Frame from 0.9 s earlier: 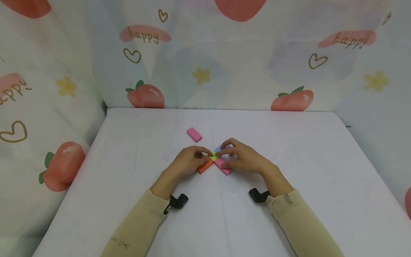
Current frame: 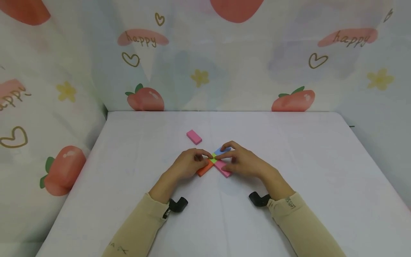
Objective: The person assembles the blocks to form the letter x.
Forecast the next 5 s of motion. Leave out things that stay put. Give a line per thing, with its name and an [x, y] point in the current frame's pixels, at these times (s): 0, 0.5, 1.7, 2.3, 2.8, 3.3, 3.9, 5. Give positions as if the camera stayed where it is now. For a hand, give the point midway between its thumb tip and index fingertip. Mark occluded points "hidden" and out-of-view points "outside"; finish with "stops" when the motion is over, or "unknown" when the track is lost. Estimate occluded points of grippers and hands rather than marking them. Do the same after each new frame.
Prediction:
left hand: [217, 160] [218, 160] [218, 160] [216, 157] [208, 149] [205, 144] stops

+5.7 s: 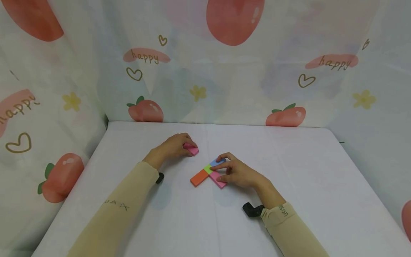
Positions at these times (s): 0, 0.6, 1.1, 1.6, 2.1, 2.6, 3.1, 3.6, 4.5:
pink rectangular block: [191, 148] [191, 150] [193, 151] [195, 154] [196, 156] [198, 158] [200, 159] stops
left hand: [202, 151] [202, 153] [204, 154] [206, 157] [208, 159] [210, 161] [212, 163] [212, 164] [211, 159]

